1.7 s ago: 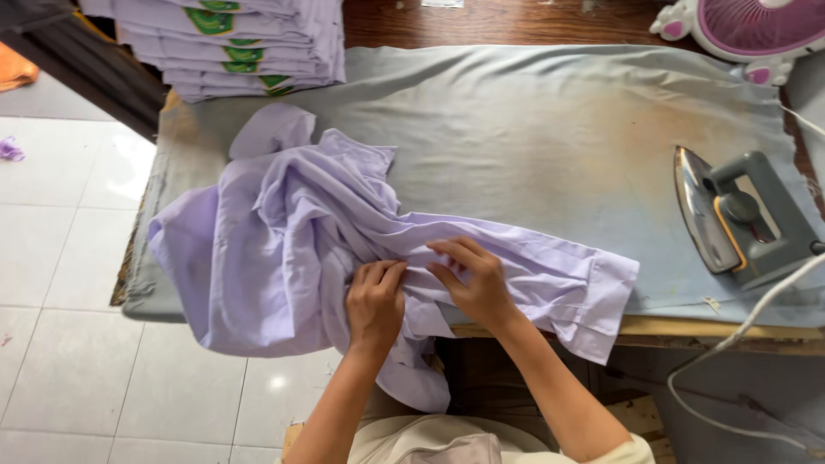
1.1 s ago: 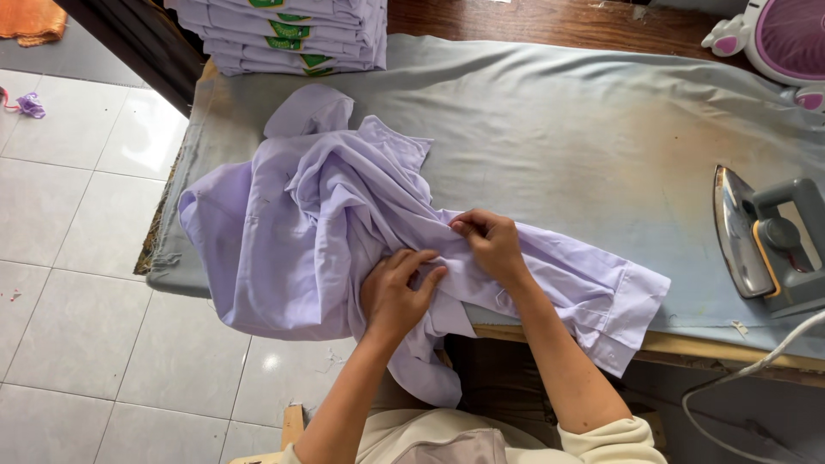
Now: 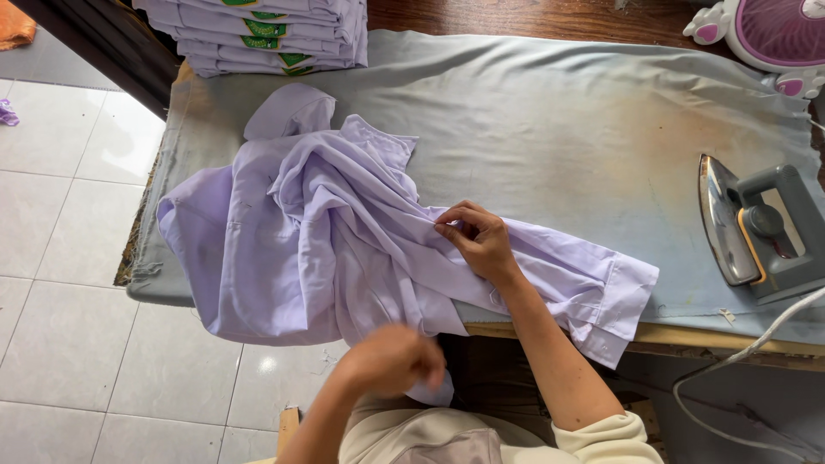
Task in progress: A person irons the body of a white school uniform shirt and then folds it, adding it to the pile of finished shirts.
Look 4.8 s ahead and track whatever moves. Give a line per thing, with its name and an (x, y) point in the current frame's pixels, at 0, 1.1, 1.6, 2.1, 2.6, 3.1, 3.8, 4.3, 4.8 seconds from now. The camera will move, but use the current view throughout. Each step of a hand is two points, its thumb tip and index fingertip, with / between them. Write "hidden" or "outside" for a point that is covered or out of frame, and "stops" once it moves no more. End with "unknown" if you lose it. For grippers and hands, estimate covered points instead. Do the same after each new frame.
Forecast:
left hand: (412, 375)/(431, 394) (424, 235)/(421, 233) (424, 233)/(421, 234) (424, 232)/(421, 234) (420, 230)/(420, 231) (421, 229)/(420, 234) (421, 231)/(419, 233) (421, 231)/(419, 235) (412, 223)/(414, 236)
right hand: (437, 235)/(439, 234) (476, 372)/(477, 366) (426, 224)/(428, 226) (423, 224)/(430, 225) (430, 224)/(430, 222) (448, 223)/(444, 222) (429, 233)/(427, 233) (437, 233)/(436, 233) (423, 423)/(454, 403)

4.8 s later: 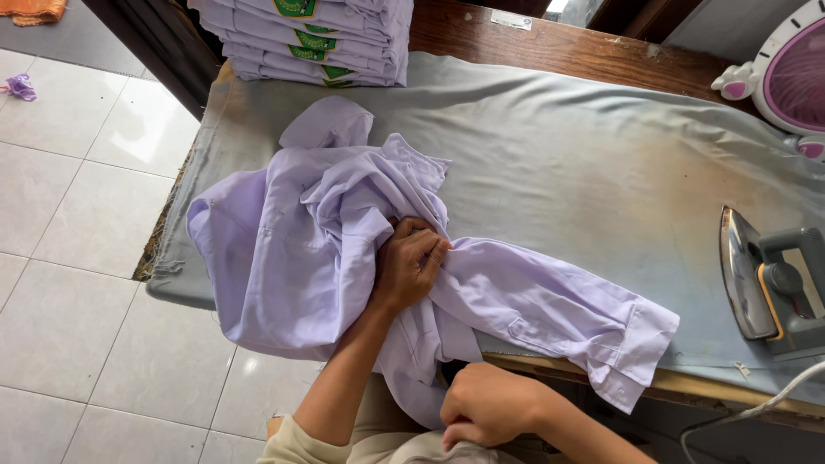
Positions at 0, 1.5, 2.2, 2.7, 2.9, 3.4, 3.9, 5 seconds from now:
pale lavender-white school shirt: (365, 258) (433, 264) (435, 275) (436, 269) (426, 270) (435, 266) (433, 270) (549, 306)
left hand: (446, 249)/(445, 261) (419, 287)/(409, 270) (381, 254)/(370, 252) (356, 243)/(354, 241) (344, 243)/(342, 240) (226, 406)/(247, 422) (178, 369)/(174, 362) (195, 303)/(216, 316)
right hand: (440, 454)/(472, 436) (456, 200)/(454, 193) (393, 238)/(399, 224) (518, 385)/(529, 403) outside/(497, 461) (351, 301)/(362, 281) (483, 453)/(462, 446) (780, 310)/(794, 319)

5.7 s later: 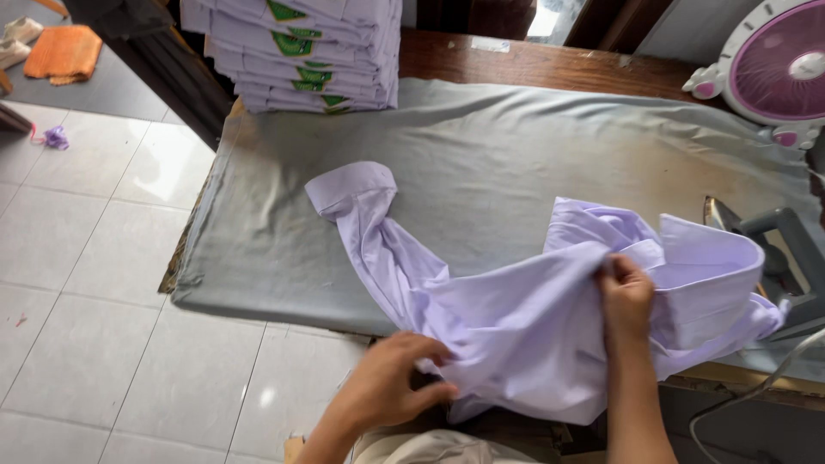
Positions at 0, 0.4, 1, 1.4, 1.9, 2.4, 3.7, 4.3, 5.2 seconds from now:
pale lavender-white school shirt: (554, 316) (556, 321) (564, 321) (598, 307) (575, 310) (578, 313) (597, 310) (593, 308) (579, 316)
grey electric iron: (777, 258) (777, 258) (777, 258) (777, 258) (789, 246) (746, 182) (718, 198) stops
left hand: (452, 398)/(448, 364) (395, 223)/(337, 181) (393, 265)/(394, 266) (489, 321)/(501, 314) (509, 320)/(491, 284) (506, 324)/(499, 302) (528, 328)/(537, 313) (509, 315)/(514, 315) (510, 330)/(515, 335)
right hand: (593, 275)/(591, 273) (609, 272)/(613, 266) (578, 221)/(579, 215) (501, 311)/(503, 314) (787, 245)/(813, 248) (708, 172)/(737, 173) (535, 342)/(533, 327) (531, 325)/(528, 316) outside

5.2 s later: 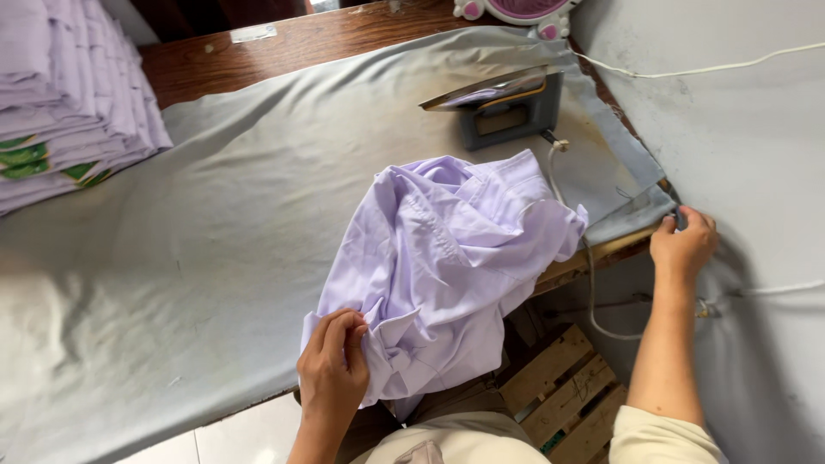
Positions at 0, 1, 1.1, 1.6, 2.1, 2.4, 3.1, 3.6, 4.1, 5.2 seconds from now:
pale lavender-white school shirt: (438, 271) (425, 270) (423, 267) (423, 265) (426, 267) (425, 266) (423, 266) (420, 266) stops
small dark thread snips: (679, 219) (383, 350) (380, 346) (374, 344) (371, 343) (403, 335) (392, 346) (383, 352) (384, 345) (453, 331)
left hand: (355, 333)/(362, 335) (345, 342)/(356, 344) (346, 341)/(356, 342) (352, 341)/(360, 342) (353, 342)/(362, 341) (335, 369)/(349, 371) (364, 357)/(362, 348) (335, 353)/(348, 361) (321, 388)/(344, 384) (265, 405)/(267, 411)
right hand: (672, 225)/(679, 214) (386, 359)/(393, 347) (390, 355)/(397, 340) (390, 357)/(394, 342) (389, 352)/(392, 341) (402, 349)/(408, 354) (385, 360)/(389, 360) (379, 366)/(387, 354) (387, 360)/(396, 344) (433, 347)/(434, 320)

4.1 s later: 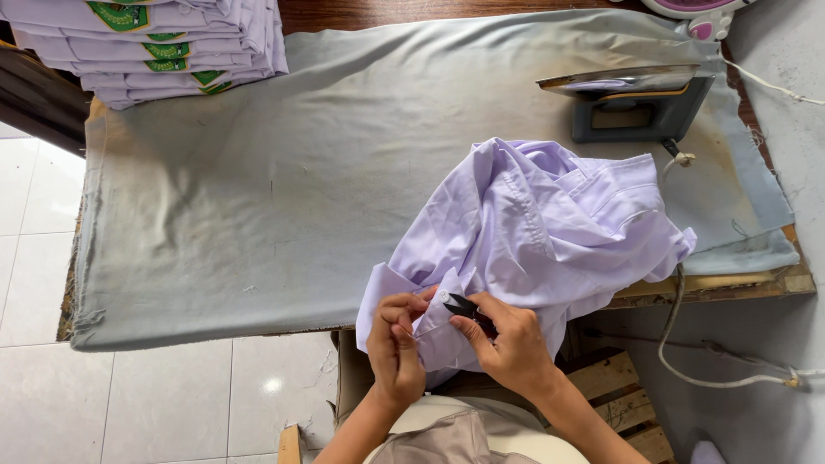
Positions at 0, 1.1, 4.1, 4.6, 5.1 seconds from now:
pale lavender-white school shirt: (518, 245) (504, 246) outside (103, 254) (232, 216)
small dark thread snips: (469, 311) (543, 318) hidden hidden hidden
left hand: (396, 334)/(414, 337) (335, 334)/(338, 339) unknown
right hand: (456, 327)/(467, 314) (512, 327)/(519, 302) (328, 354)/(308, 345) (438, 171)/(442, 181) (282, 203)/(291, 213)

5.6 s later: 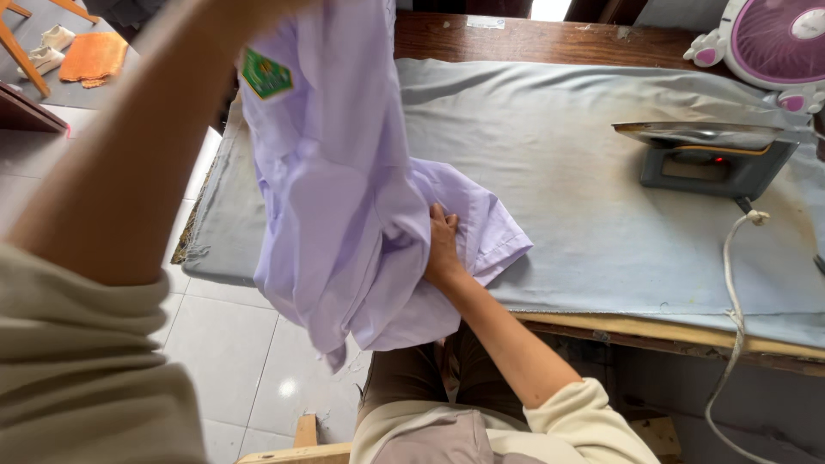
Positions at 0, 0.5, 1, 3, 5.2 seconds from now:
pale lavender-white school shirt: (367, 219) (380, 216) (380, 210) (380, 210) (295, 241)
left hand: (371, 74)/(345, 33) (373, 187)/(359, 156) (358, 168)/(343, 146) (342, 152)/(363, 160) unknown
right hand: (412, 244)/(411, 239) (410, 248)/(416, 247) (566, 320)/(566, 336) (560, 412)/(596, 425) (613, 305)/(595, 283)

